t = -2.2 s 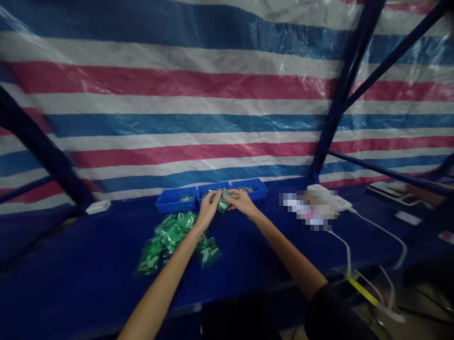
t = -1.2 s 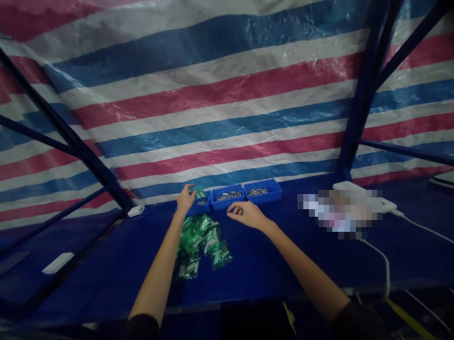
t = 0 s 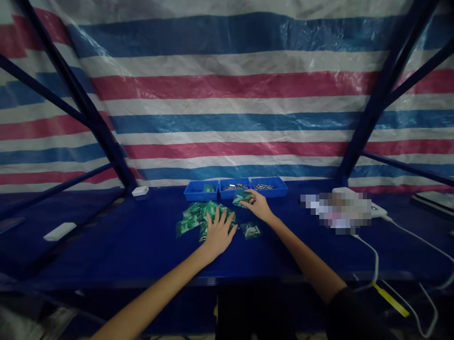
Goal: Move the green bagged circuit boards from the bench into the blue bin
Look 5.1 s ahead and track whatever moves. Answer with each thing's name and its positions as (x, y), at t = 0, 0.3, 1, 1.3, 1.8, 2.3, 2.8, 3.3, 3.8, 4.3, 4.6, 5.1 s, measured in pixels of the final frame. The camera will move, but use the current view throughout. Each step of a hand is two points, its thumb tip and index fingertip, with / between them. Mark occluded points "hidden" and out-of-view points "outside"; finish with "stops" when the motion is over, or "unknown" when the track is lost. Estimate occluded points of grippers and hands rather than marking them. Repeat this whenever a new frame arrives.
green bagged circuit board: (241, 199) (233, 203) (208, 185) (208, 187) (208, 187) (208, 187) hidden hidden hidden hidden hidden hidden
green bagged circuit board: (251, 230) (251, 230) (251, 230) (231, 206) (212, 194) (202, 184) (207, 183) hidden hidden hidden hidden hidden
green bagged circuit board: (224, 225) (224, 225) (224, 225) (224, 225) (224, 225) (224, 225) (224, 225) (232, 219) (237, 206) (232, 197) (235, 202) (191, 180)
left hand: (238, 227)/(236, 213) (232, 208)/(229, 199) (206, 181)/(203, 186) (212, 186)/(207, 175) (235, 209)/(231, 209) (223, 199)/(220, 192) (211, 187)/(214, 187) (230, 213)/(230, 214) (236, 204)/(236, 208) (227, 195)/(229, 200) (230, 203)/(236, 200) (191, 180)/(191, 177)
right hand: (240, 203)/(243, 194) (233, 208)/(236, 202) (237, 209)/(237, 209) (249, 234)/(244, 216) (233, 215)/(235, 207) (232, 207)/(234, 200) (230, 211)/(231, 206) (232, 227)/(234, 213) (236, 208)/(238, 195) (237, 204)/(239, 200) (239, 203)/(242, 203) (237, 200)/(239, 197)

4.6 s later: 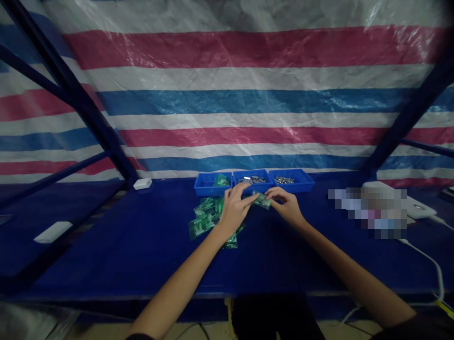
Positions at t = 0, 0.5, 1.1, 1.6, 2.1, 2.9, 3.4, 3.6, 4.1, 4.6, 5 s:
green bagged circuit board: (262, 200) (203, 172) (207, 181) hidden hidden hidden hidden hidden hidden hidden hidden
green bagged circuit board: hidden (244, 202) (244, 202) (244, 202) (249, 203) (252, 200) (256, 197) (258, 198) (260, 200) (225, 175) (203, 181)
left hand: (254, 200)/(260, 196) (202, 171)/(201, 167) (205, 177)/(206, 173) (230, 189)/(232, 189) (246, 204)/(250, 202) (250, 201)/(250, 202) (252, 200)/(248, 199) (252, 200)/(249, 200) (251, 204)/(252, 203) (224, 180)/(220, 183) (197, 180)/(197, 177)
right hand: (266, 200)/(267, 201) (264, 197)/(263, 193) (258, 202)/(257, 198) (254, 213)/(247, 203) (257, 211)/(249, 208) (258, 202)/(256, 194) (261, 201)/(261, 194) (260, 203)/(259, 195) (269, 200)/(262, 203) (266, 200)/(265, 185) (264, 204)/(262, 190)

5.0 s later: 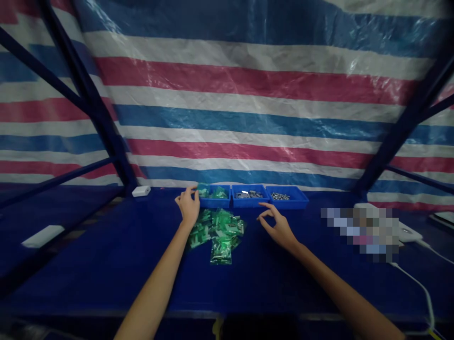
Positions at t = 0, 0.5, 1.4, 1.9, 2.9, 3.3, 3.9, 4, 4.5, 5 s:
green bagged circuit board: (238, 226) (238, 226) (238, 224) (253, 212) (268, 204) (216, 180) (216, 191) hidden hidden hidden
left hand: (197, 191)/(197, 188) (200, 194)/(202, 191) (207, 194)/(206, 191) (252, 202)/(248, 195) (266, 206)/(262, 205) (216, 181)/(212, 182) (220, 206)/(218, 197) (231, 220)/(231, 214) (245, 214)/(242, 214) (263, 202)/(261, 201)
right hand: (261, 218)/(259, 204) (256, 223)/(251, 215) (246, 237)/(246, 230) (261, 222)/(255, 214) (271, 204)/(270, 199) (274, 200)/(270, 197) (255, 222)/(251, 215) (251, 229)/(245, 219) (262, 212)/(257, 207) (266, 202)/(258, 202)

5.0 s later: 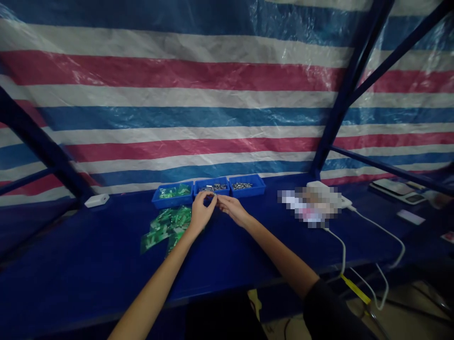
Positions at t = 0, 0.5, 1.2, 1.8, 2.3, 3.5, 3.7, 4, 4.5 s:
green bagged circuit board: (201, 226) (201, 226) (206, 226) (210, 223) (213, 200) (168, 194) stops
left hand: (216, 196)/(216, 196) (212, 216)/(207, 207) (210, 218)/(204, 216) (212, 208)/(210, 210) (214, 203)/(211, 201) (160, 188)/(159, 190) (157, 192)/(159, 194) (155, 193)/(158, 193) (156, 194)/(155, 191)
right hand: (218, 196)/(213, 197) (223, 193)/(223, 191) (216, 206)/(215, 203) (212, 225)/(213, 214) (216, 203)/(216, 198) (219, 195)/(218, 194) (217, 197)/(217, 198) stops

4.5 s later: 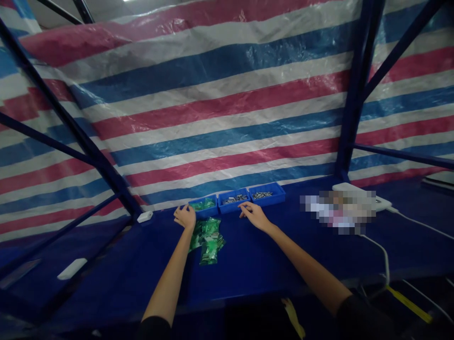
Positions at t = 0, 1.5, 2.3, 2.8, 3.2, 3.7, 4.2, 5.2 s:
green bagged circuit board: hidden hidden (243, 220) (240, 220) (230, 224) (207, 208) (197, 205) hidden
left hand: (189, 207)/(187, 205) (226, 238)/(218, 229) (220, 225)/(215, 225) (231, 225)/(232, 222) (227, 224)/(226, 223) (210, 214)/(210, 213) (189, 205)/(189, 205) (198, 209)/(200, 209)
right hand: (240, 207)/(238, 208) (235, 232)/(234, 220) (242, 222)/(242, 213) (240, 212)/(240, 211) (235, 223)/(233, 217) (237, 212)/(237, 207) (246, 209)/(242, 207) (256, 218)/(265, 207)

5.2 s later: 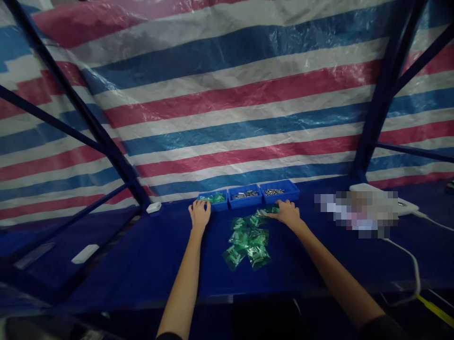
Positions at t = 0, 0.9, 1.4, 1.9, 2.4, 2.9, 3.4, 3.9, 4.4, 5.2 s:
green bagged circuit board: (270, 212) (256, 209) (248, 209) (234, 198) (215, 196) (219, 194) (218, 198) hidden hidden hidden
green bagged circuit board: hidden hidden hidden (256, 219) (256, 219) (256, 219) (256, 219) (263, 213) (266, 206) (256, 207)
left hand: (208, 202)/(209, 202) (250, 215)/(247, 215) (244, 209)/(244, 207) (230, 201)/(229, 201) (209, 197)/(208, 197) (216, 194)/(216, 198) (221, 196)/(222, 195) (239, 200)/(240, 200) (252, 209)/(251, 204) (251, 205)/(249, 205)
right hand: (267, 214)/(276, 204) (254, 212)/(254, 210) (256, 207)/(255, 205) (254, 203)/(253, 198) (252, 207)/(250, 205) (253, 204)/(251, 203) (257, 212)/(255, 211) (260, 217)/(262, 208) (262, 215)/(261, 199) (255, 207)/(256, 202)

